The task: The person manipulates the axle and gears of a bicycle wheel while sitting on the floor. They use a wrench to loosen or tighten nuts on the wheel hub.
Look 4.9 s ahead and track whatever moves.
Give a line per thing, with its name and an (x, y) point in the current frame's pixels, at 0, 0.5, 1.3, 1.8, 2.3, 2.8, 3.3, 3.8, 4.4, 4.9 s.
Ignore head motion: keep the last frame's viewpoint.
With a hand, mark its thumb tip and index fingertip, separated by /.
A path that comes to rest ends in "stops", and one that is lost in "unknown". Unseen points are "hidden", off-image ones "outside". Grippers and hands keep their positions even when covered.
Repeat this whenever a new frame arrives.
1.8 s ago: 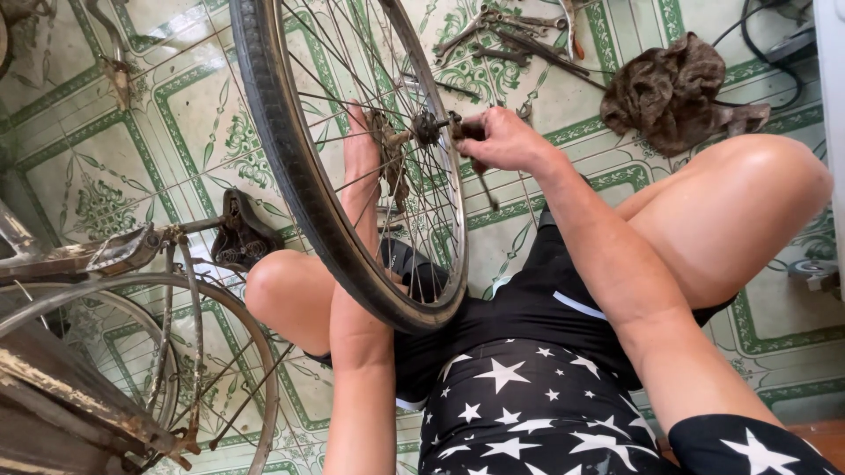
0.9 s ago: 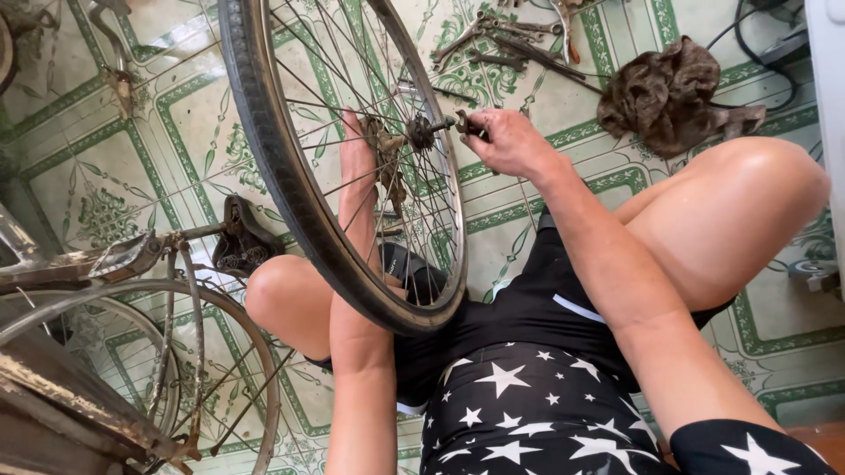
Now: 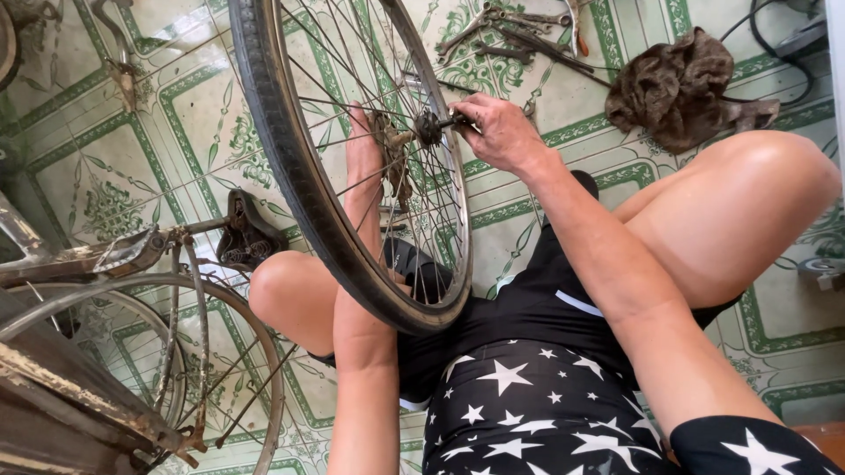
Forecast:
metal wrench: (465, 121) (481, 177) (485, 177) (469, 119) (467, 122) (467, 123) (462, 134) (471, 124) stops
left hand: (351, 107)/(388, 118) (350, 106)/(374, 110) (351, 104)/(385, 122) (338, 100)/(380, 130) (344, 99)/(388, 128) (345, 98)/(389, 129) (346, 105)/(349, 97) (343, 108)/(348, 100) (343, 104)/(385, 122) (345, 104)/(389, 131)
right hand: (460, 127)/(451, 109) (464, 150)/(459, 144) (470, 162)/(468, 159) (467, 127)/(459, 106) (463, 130)/(454, 114) (460, 130)/(455, 112) (459, 146)/(456, 144) (466, 133)/(461, 121) (461, 129)/(455, 110) (463, 135)/(454, 124)

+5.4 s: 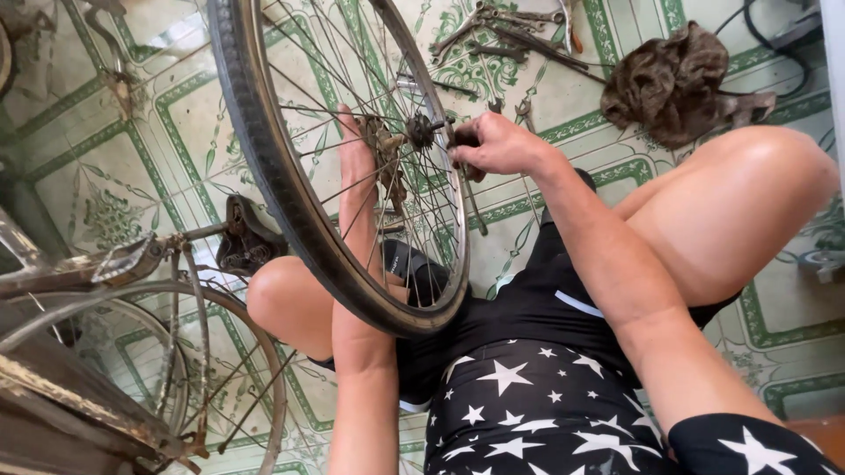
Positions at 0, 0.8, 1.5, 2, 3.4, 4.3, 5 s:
spoked bicycle wheel: (349, 137) (351, 134) (351, 139) (353, 137) (400, 137) (389, 140) (394, 141)
metal wrench: (466, 182) (462, 121) (467, 182) (467, 126) (476, 179) (483, 126) (480, 162)
rusty locking pliers: (389, 170) (392, 172) (389, 171) (392, 172) hidden (412, 169) (413, 157)
left hand: (338, 107)/(381, 125) (342, 107)/(381, 131) (339, 111)/(380, 124) (341, 108)/(381, 128) (377, 119)/(388, 129) (371, 116)/(387, 120) (369, 105)/(356, 97)
right hand: (456, 156)/(451, 151) (458, 126)/(450, 109) (454, 154)/(452, 155) (464, 133)/(459, 117) (463, 164)/(466, 160) (478, 135)/(476, 120) (468, 136)/(472, 142)

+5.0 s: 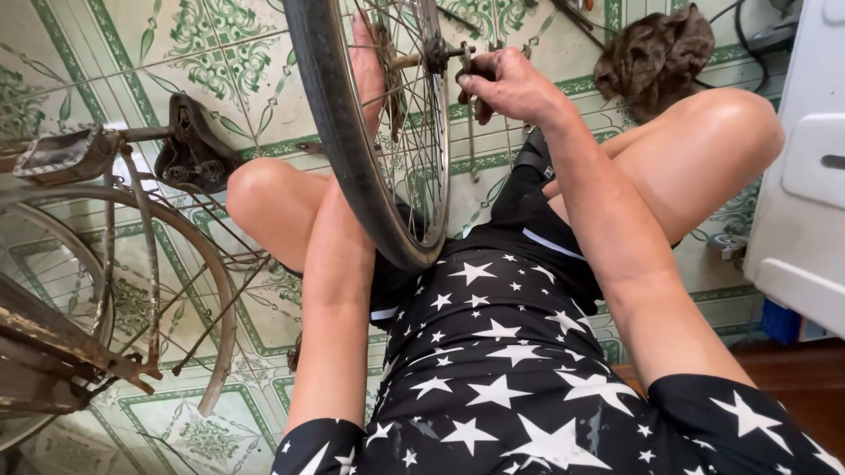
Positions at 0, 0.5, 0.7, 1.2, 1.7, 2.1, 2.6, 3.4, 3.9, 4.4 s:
spoked bicycle wheel: (375, 73) (368, 74) (360, 71) (358, 63) (355, 64) (355, 64) (357, 64) (357, 53) (370, 77) (368, 72)
metal wrench: (470, 112) (484, 98) (479, 76) (472, 70) (473, 111) (477, 93) (473, 76) (478, 113) (480, 135) (482, 76)
rusty locking pliers: (393, 95) (393, 109) (387, 112) (387, 108) (384, 106) (384, 106) (387, 109) (388, 99) (395, 117) (390, 106)
left hand: (353, 22)/(335, 9) (353, 38)/(357, 29) (345, 32)/(352, 16) (347, 25)/(384, 55) (346, 34)/(363, 31) (343, 33)/(348, 15) (349, 32)/(366, 25) (348, 23)/(376, 38) (357, 38)/(381, 57) (352, 35)/(356, 27)
right hand: (463, 81)/(464, 88) (474, 95)/(474, 84) (471, 84)/(470, 71) (467, 84)/(466, 73) (462, 90)/(459, 81) (476, 104)/(478, 97) (467, 89)/(471, 84) (466, 89)/(465, 80) (465, 105)/(458, 101) (474, 84)/(473, 70)

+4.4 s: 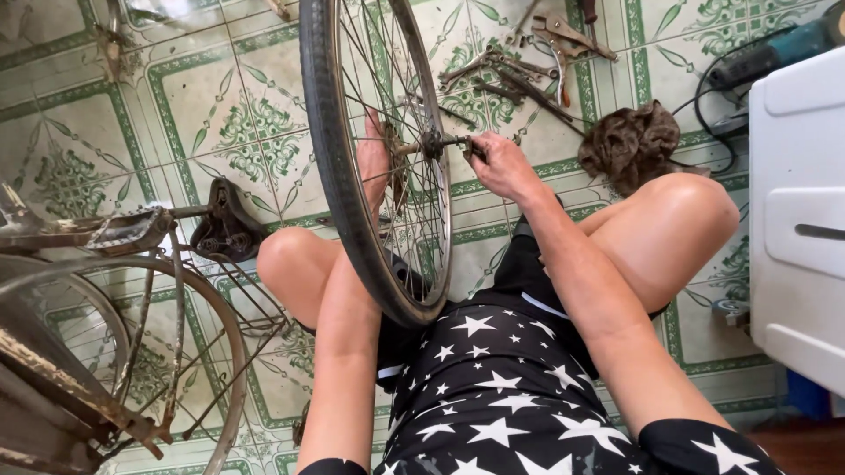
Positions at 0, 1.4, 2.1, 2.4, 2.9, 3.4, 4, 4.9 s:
metal wrench: (475, 149) (476, 174) (462, 146) (463, 144) (464, 144) (472, 174) (464, 142) (464, 193)
left hand: (366, 118)/(370, 112) (363, 119)/(387, 129) (361, 116)/(389, 127) (363, 115)/(392, 128) (360, 118)/(371, 119) (367, 118)/(376, 122) (367, 118)/(383, 140) (367, 120)/(376, 121)
right hand: (469, 155)/(468, 144) (463, 167)/(464, 157) (463, 149)/(457, 128) (463, 149)/(456, 127) (461, 153)/(458, 144) (461, 165)/(462, 161) (462, 146)/(456, 127) (455, 172)/(452, 168)

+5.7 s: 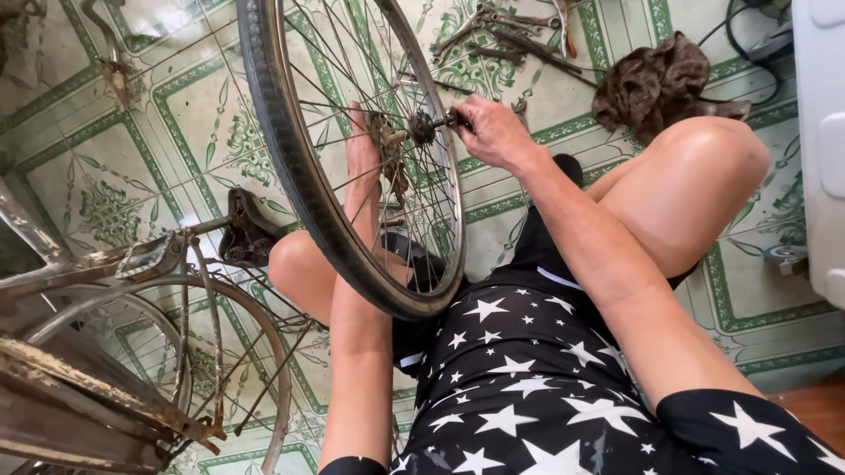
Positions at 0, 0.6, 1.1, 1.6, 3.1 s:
metal wrench: (458, 120) (456, 122) (469, 140) (461, 172) (454, 126)
right hand: (455, 126)/(452, 111) (455, 126)/(447, 109) (460, 138)/(458, 129) (451, 149)/(448, 143) (452, 140)/(451, 133)

